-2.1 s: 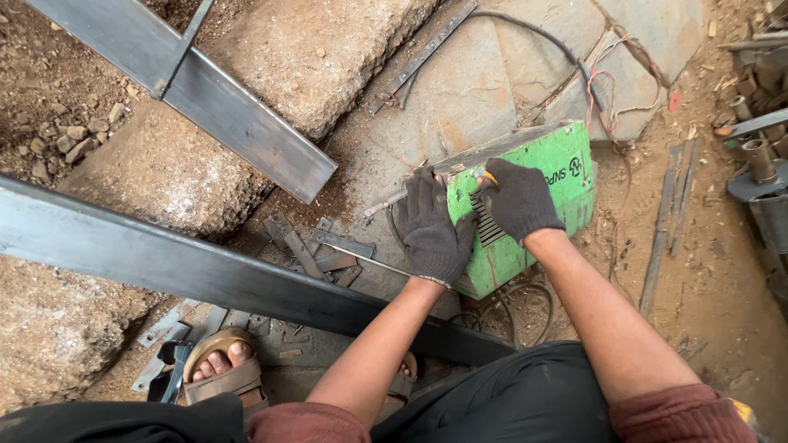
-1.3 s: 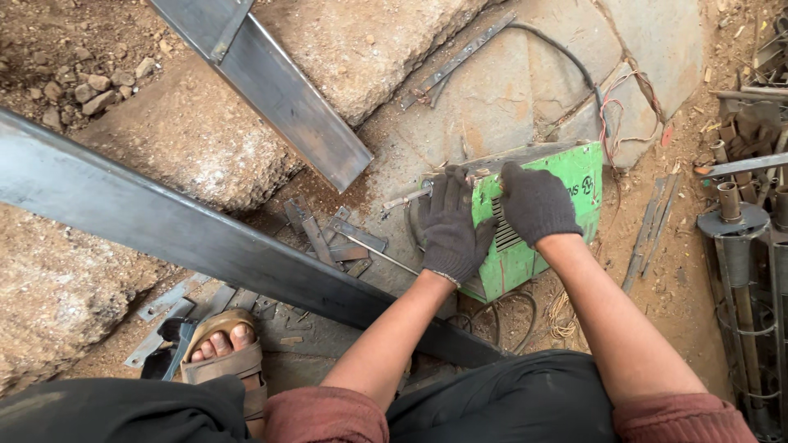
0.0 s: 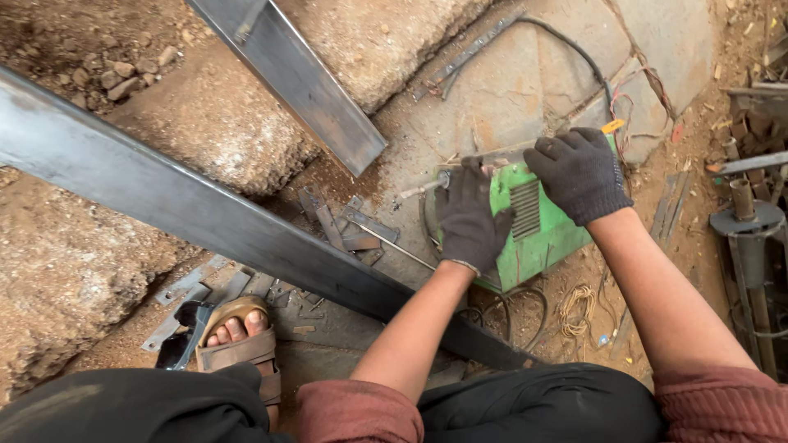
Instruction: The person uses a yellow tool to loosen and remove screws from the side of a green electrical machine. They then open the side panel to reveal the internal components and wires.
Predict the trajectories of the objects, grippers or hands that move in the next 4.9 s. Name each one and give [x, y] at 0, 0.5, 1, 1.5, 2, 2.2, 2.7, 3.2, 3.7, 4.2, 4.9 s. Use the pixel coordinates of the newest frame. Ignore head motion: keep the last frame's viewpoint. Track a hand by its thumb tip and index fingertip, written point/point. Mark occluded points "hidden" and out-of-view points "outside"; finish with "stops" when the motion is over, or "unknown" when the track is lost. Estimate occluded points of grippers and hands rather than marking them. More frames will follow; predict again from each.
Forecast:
yellow hacksaw blade tool: [591, 137] [542, 221] [543, 216] [543, 214] [549, 211] [552, 212] [565, 171] [579, 126] [551, 219] [531, 219] [491, 202]
left hand: [512, 210]/[478, 167] [513, 212]/[480, 163] [510, 212]/[479, 161] [510, 213]/[480, 164] [509, 211]/[483, 160] [512, 210]/[483, 159] [514, 207]/[479, 157] [514, 207]/[478, 162] [510, 212]/[479, 168] [506, 215]/[478, 166] [492, 208]/[470, 164]
right hand: [540, 163]/[530, 155] [530, 179]/[531, 177] [522, 181]/[516, 190] [524, 177]/[519, 188] [522, 173]/[518, 181] [527, 176]/[521, 182] [537, 173]/[535, 161] [536, 169]/[519, 161] [534, 173]/[540, 175] [518, 179]/[519, 183] [490, 173]/[497, 170]

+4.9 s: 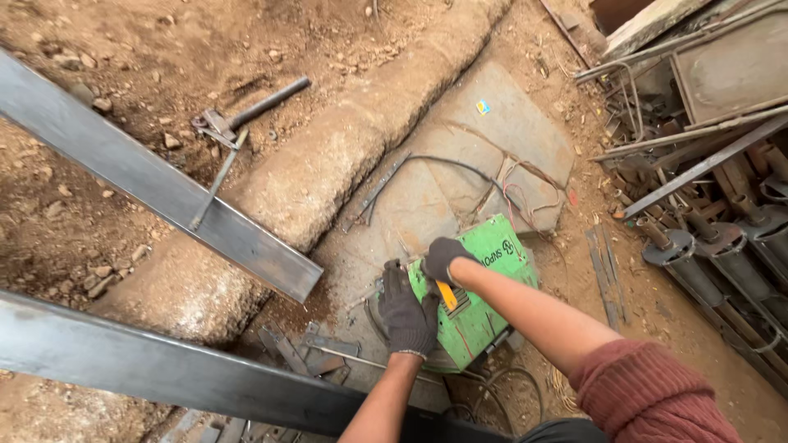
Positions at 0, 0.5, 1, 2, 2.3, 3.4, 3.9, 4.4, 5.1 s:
green welding machine: [462, 290] [474, 288] [467, 286] [466, 279] [460, 281] [502, 293] [495, 299] [502, 306] [509, 321]
yellow hacksaw blade tool: [443, 289] hidden hidden hidden [442, 211] hidden [481, 258] [489, 293] [521, 335]
left hand: [431, 295]/[396, 267] [435, 294]/[399, 269] [435, 294]/[394, 269] [435, 289]/[394, 264] [433, 290]/[393, 267] [417, 317]/[408, 317] [413, 324]/[410, 319] [482, 320]/[459, 326] [504, 374]/[493, 374]
right hand: [430, 266]/[436, 261] [439, 262]/[437, 258] [435, 254]/[428, 253] [430, 254]/[430, 253] [430, 258]/[426, 254] [496, 258]/[492, 251] [484, 270]/[475, 249] [468, 273]/[466, 257] [492, 313]/[496, 318]

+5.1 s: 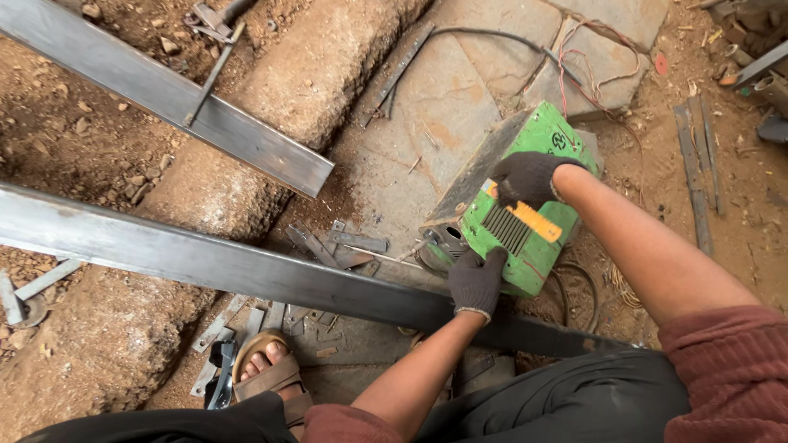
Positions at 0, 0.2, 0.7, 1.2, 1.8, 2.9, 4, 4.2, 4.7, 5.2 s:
green welding machine: [512, 199] [512, 198] [509, 200] [504, 201] [503, 201] [499, 201] [503, 200] [499, 202] stops
yellow hacksaw blade tool: [527, 214] [508, 236] [504, 235] [494, 236] [523, 170] [501, 232] hidden hidden [516, 208] [509, 236]
left hand: [500, 247]/[493, 251] [491, 239]/[486, 239] [494, 241]/[486, 238] [489, 244]/[480, 241] [495, 242]/[487, 247] [494, 245]/[487, 248] [499, 247]/[487, 259] [498, 246]/[488, 255] [497, 246]/[487, 251] [496, 246]/[485, 245]
right hand: [495, 193]/[502, 199] [484, 210]/[491, 217] [480, 213]/[489, 219] [480, 211]/[490, 210] [481, 209]/[483, 205] [483, 207]/[491, 220] [493, 214]/[495, 205] [492, 207]/[481, 201] [506, 190]/[504, 182] [480, 202]/[478, 210]

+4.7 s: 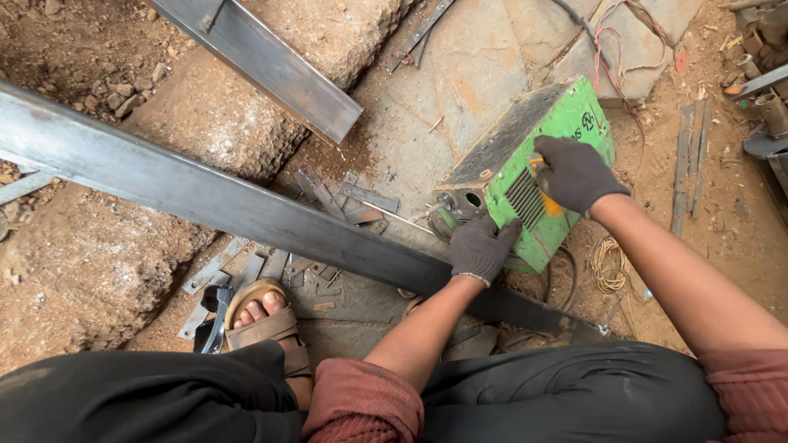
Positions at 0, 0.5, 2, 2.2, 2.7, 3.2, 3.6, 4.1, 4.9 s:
yellow hacksaw blade tool: [544, 187] [530, 214] hidden hidden hidden hidden hidden hidden [541, 112]
left hand: [520, 223]/[504, 226] [517, 222]/[503, 219] [516, 213]/[504, 207] [516, 210]/[503, 209] [517, 212]/[499, 217] [504, 213]/[492, 200] [514, 204]/[500, 200] [514, 209]/[497, 210] [470, 144]/[467, 137]
right hand: [538, 166]/[536, 158] [508, 174]/[503, 182] [509, 175]/[504, 166] [506, 167]/[501, 162] [504, 178]/[497, 166] [491, 168]/[484, 158] [509, 164]/[503, 156] [505, 173]/[501, 161] [503, 163]/[497, 155]

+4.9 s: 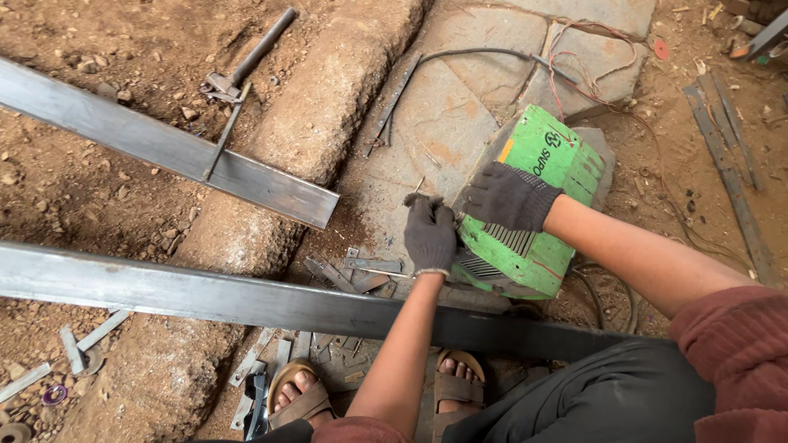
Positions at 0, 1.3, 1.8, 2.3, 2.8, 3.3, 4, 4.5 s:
yellow hacksaw blade tool: [501, 160] [488, 175] [488, 174] [454, 205] [496, 163] [476, 186] [468, 201] [468, 247]
left hand: [442, 208]/[440, 201] [499, 173]/[505, 172] [493, 172]/[491, 159] [438, 214]/[451, 184] [455, 225]/[453, 222] [462, 235]/[452, 216] [463, 237]/[458, 211] [455, 206]/[452, 242]
right hand: [483, 214]/[476, 208] [480, 209]/[484, 221] [474, 215]/[485, 224] [482, 224]/[479, 211] [486, 203]/[496, 204] [478, 210]/[488, 206] [476, 213]/[473, 203] [476, 219]/[468, 212]

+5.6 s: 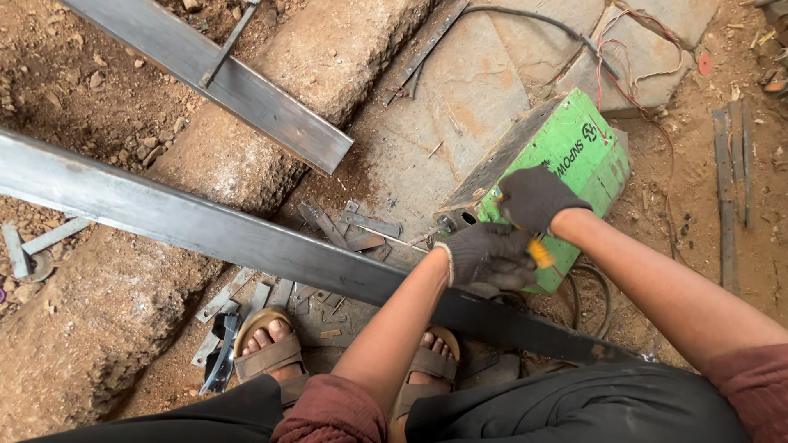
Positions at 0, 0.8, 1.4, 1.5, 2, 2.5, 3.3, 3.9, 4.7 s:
yellow hacksaw blade tool: [532, 245] [546, 145] [526, 154] [527, 154] [530, 151] [471, 182] [509, 231] [514, 200] [522, 156]
left hand: [526, 247]/[530, 244] [515, 129]/[503, 117] [533, 142]/[540, 142] [534, 144]/[538, 148] [538, 145]/[542, 150] [455, 162]/[478, 141] [519, 228]/[516, 231] [475, 215]/[464, 217] [483, 187]/[488, 185]
right hand: [499, 205]/[510, 200] [506, 198]/[501, 189] [529, 176]/[532, 174] [525, 163]/[531, 174] [497, 190]/[501, 201] [505, 199]/[502, 186] [520, 182]/[511, 168] [511, 195]/[510, 189] [554, 149]/[554, 138]

